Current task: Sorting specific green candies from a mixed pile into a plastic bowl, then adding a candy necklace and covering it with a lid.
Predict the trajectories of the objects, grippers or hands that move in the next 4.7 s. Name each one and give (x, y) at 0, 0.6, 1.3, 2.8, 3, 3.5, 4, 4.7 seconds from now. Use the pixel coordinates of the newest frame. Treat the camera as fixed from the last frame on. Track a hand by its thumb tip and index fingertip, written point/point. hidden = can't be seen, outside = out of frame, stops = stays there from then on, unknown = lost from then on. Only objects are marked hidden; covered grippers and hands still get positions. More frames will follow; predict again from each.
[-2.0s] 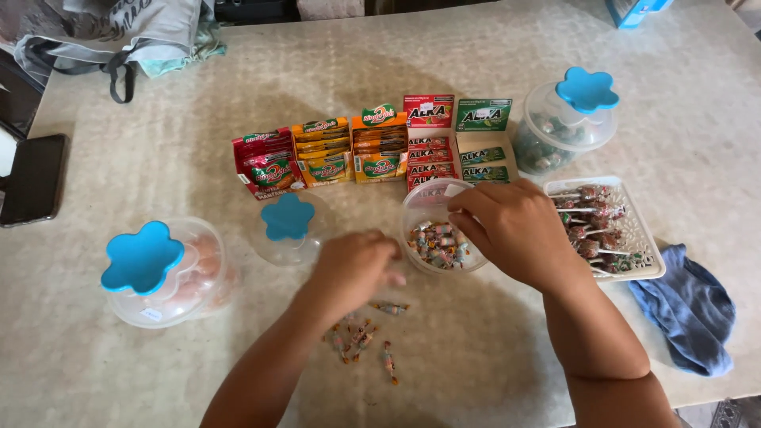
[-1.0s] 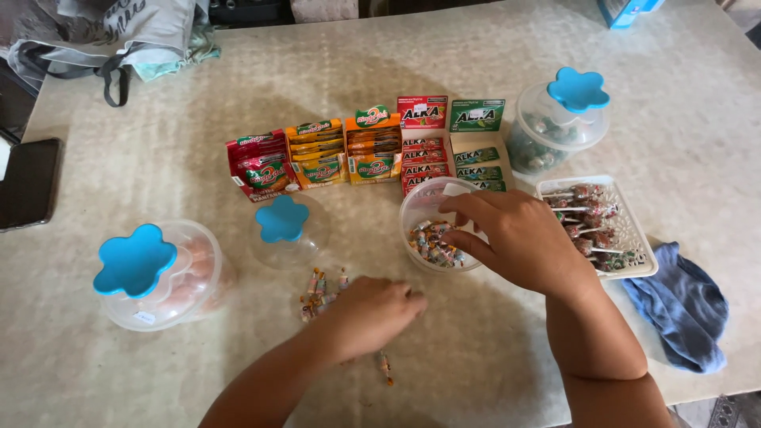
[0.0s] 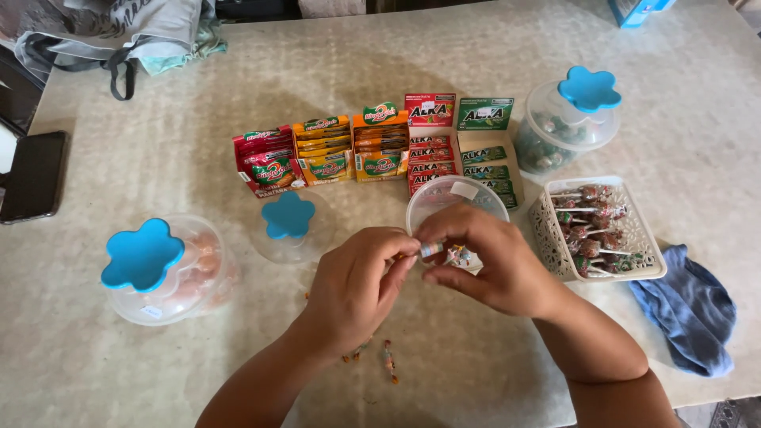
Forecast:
clear plastic bowl: (457, 221) (457, 221) (457, 221) (453, 223) (432, 235) (383, 199) (374, 194) (373, 183)
wrapped pastel candy roll: (430, 250) (437, 276) (419, 261) hidden hidden hidden hidden hidden
wrapped pastel candy roll: hidden hidden hidden (368, 295) (374, 297) (376, 300) (386, 258) (410, 204)
left hand: (409, 256)/(410, 246) (419, 290)/(415, 300) (400, 249)/(419, 253) (365, 312)/(367, 289) (365, 299)/(370, 295) (365, 302)/(373, 297) (370, 260)/(381, 251) (380, 214)/(372, 195)
right hand: (426, 272)/(427, 245) (449, 265)/(441, 284) (425, 261)/(420, 259) (458, 202)/(456, 171) (465, 212)/(435, 193) (416, 176)/(396, 154) (403, 181)/(393, 156) (410, 218)/(409, 199)

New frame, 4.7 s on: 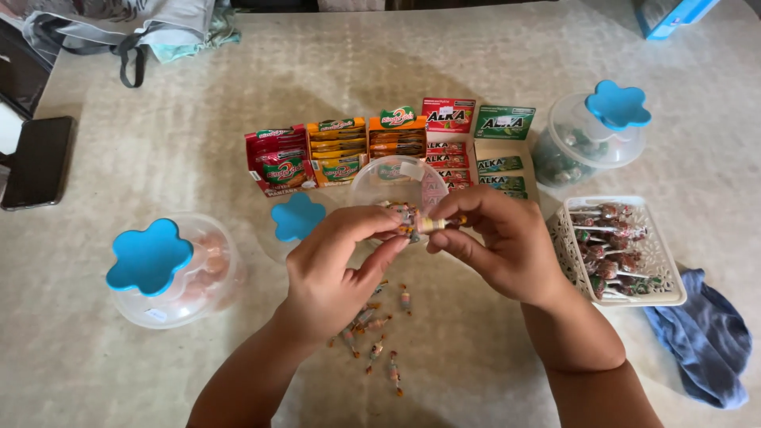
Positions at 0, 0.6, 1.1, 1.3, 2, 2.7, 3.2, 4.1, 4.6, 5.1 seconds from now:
wrapped pastel candy roll: (434, 224) (424, 253) (412, 243) (410, 238) hidden hidden hidden hidden hidden hidden
wrapped pastel candy roll: (405, 298) (405, 298) (405, 298) (405, 298) (405, 298) (404, 244) (401, 244) (415, 280) (412, 260) (387, 258)
left hand: (402, 233)/(397, 214) (411, 259)/(407, 283) (398, 244)/(416, 248) (390, 240)/(417, 235) (400, 301)/(402, 273) (398, 239)/(402, 229) (400, 248)/(386, 242) (392, 282)/(385, 303) (405, 273)/(409, 260) (382, 233)/(368, 255)
right hand: (432, 237)/(432, 217) (439, 225)/(428, 265) (425, 227)/(418, 258) (412, 246)/(410, 252) (417, 200)/(419, 195) (408, 275)/(400, 216) (410, 245)/(414, 231) (432, 263)/(420, 274) (427, 254)/(420, 271) (398, 256)/(395, 251)

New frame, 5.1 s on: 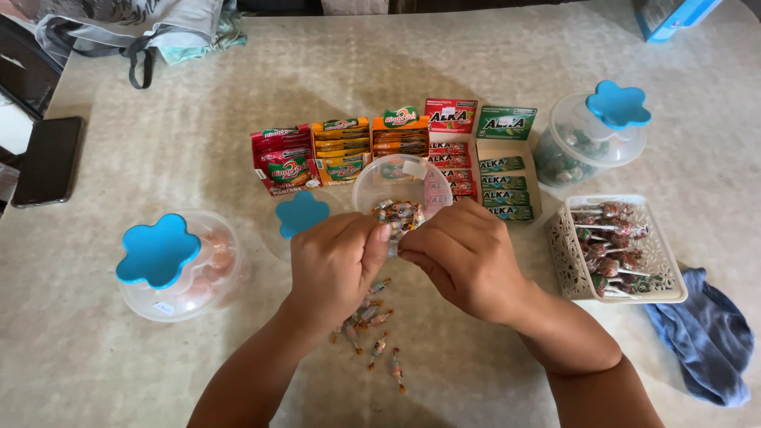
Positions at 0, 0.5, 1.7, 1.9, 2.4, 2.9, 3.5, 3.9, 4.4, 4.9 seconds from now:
wrapped pastel candy roll: hidden hidden (401, 255) (411, 248) (417, 256) (410, 252) (420, 261) (416, 244) (412, 226) hidden
left hand: (388, 228)/(373, 250) (391, 314)/(395, 287) (385, 263)/(370, 265) (388, 260)/(379, 260) (397, 261)/(382, 271) (398, 245)/(404, 234) (411, 269)/(418, 257) (369, 287)/(364, 267) (365, 308)/(369, 300) (349, 318)/(378, 302)
right hand: (403, 249)/(400, 245) (413, 209)/(418, 198) (416, 288)/(404, 225) (422, 260)/(424, 239) (437, 251)/(420, 244) (421, 278)/(413, 279) (449, 263)/(424, 264) (423, 214)/(412, 211) (416, 227)/(406, 215) (416, 250)/(407, 224)

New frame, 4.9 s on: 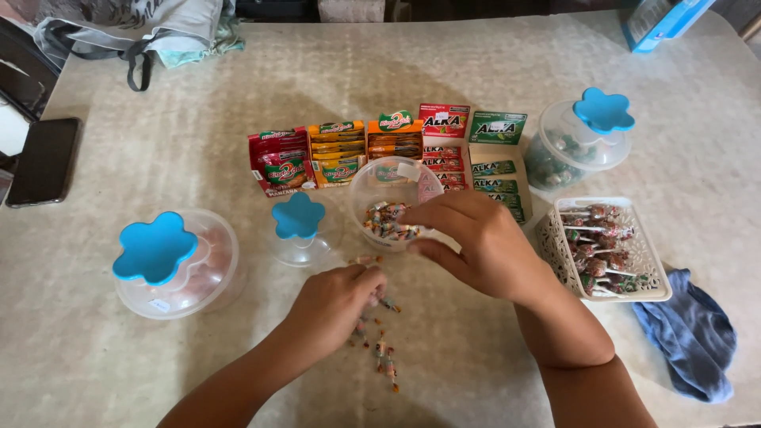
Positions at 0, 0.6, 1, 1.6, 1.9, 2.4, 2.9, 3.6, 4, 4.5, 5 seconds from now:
wrapped pastel candy roll: (372, 300) (426, 237) (417, 245) (414, 251) (422, 264) (423, 254) (407, 263) (409, 244) (400, 252) hidden hidden
wrapped pastel candy roll: (366, 259) (366, 259) (366, 259) (366, 259) (366, 259) (366, 259) (366, 259) (366, 259) (366, 259) (366, 259) (386, 247)
left hand: (344, 316)/(372, 300) (397, 248)/(397, 249) (387, 249)/(386, 274) (380, 246)/(368, 274) (403, 285)/(402, 290) (416, 264)/(418, 252) (401, 242)/(405, 264) (404, 245)/(406, 227) (390, 237)/(395, 251) (354, 254)/(336, 264) (353, 275)/(346, 277)
right hand: (410, 245)/(401, 220) (432, 250)/(428, 229) (436, 240)/(424, 234) (422, 260)/(416, 243) (441, 252)/(427, 274) (434, 273)/(439, 268) (404, 291)/(426, 266) (423, 246)/(416, 241) (418, 256)/(411, 252) (414, 193)/(417, 193) (415, 208)/(410, 195)

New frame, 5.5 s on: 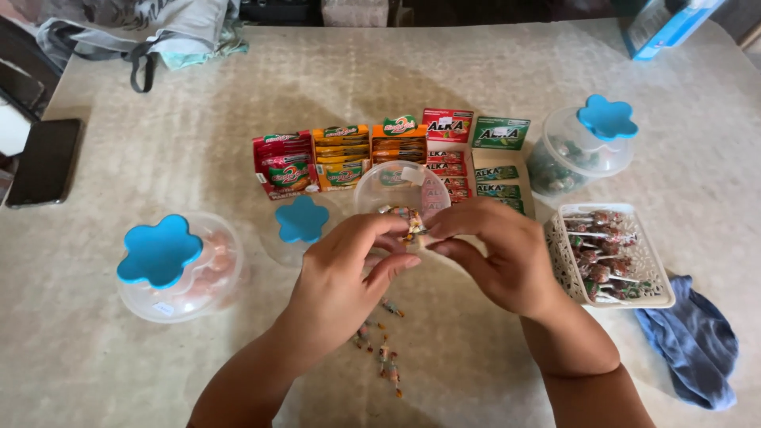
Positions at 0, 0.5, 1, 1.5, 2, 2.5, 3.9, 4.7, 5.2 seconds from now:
wrapped pastel candy roll: (423, 239) (426, 243) (423, 251) (422, 264) (419, 281) (421, 248) hidden hidden hidden
wrapped pastel candy roll: (391, 308) (391, 308) (391, 308) (391, 308) (391, 308) (391, 308) hidden (446, 250) (433, 253)
left hand: (413, 256)/(405, 229) (412, 248)/(411, 249) (401, 246)/(407, 266) (414, 238)/(425, 276) (421, 255)/(428, 282) (435, 265)/(394, 246) (380, 326)/(398, 321) (418, 248)/(430, 246) (418, 240)/(423, 245)
right hand: (434, 246)/(431, 234) (432, 242)/(429, 232) (443, 256)/(424, 269) (443, 285)/(427, 290) (439, 288)/(425, 281) (439, 249)/(469, 211) (410, 238)/(409, 186) (449, 264)/(450, 236) (443, 255)/(439, 246)

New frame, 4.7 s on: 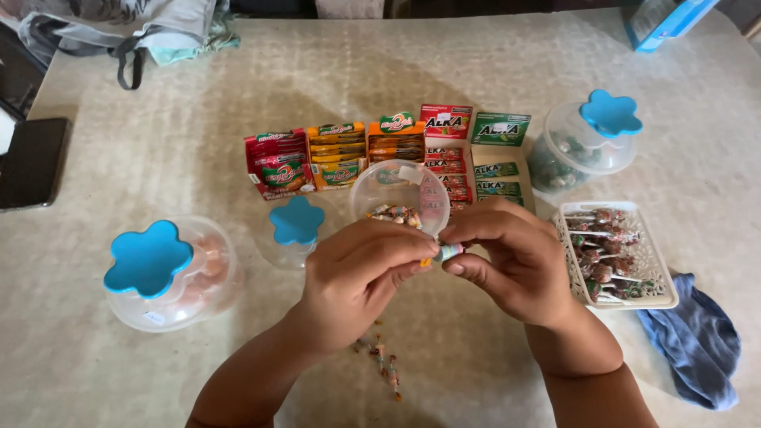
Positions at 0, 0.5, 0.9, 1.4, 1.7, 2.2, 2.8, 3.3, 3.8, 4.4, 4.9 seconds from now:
wrapped pastel candy roll: (446, 252) (433, 256) (437, 259) (430, 251) (434, 264) (432, 230) hidden hidden hidden hidden hidden
wrapped pastel candy roll: (394, 379) (394, 379) (394, 379) (394, 379) (394, 379) (394, 379) (395, 377) (415, 309) (436, 242) (438, 241) (446, 257)
left hand: (417, 251)/(429, 250) (417, 244)/(422, 248) (428, 257)/(425, 256) (419, 246)/(432, 245) (420, 255)/(429, 261) (435, 245)/(419, 273) (395, 374)/(409, 356) (402, 313)/(411, 310) (433, 248)/(417, 218) (416, 247)/(416, 240) (414, 246)/(422, 256)
right hand: (449, 267)/(450, 237) (443, 257)/(439, 248) (444, 270)/(445, 255) (447, 279)/(434, 279) (445, 279)/(435, 282) (440, 227)/(436, 221) (420, 213)/(412, 193) (431, 251)/(424, 210) (440, 248)/(443, 239) (445, 257)/(448, 231) (466, 256)/(451, 251)

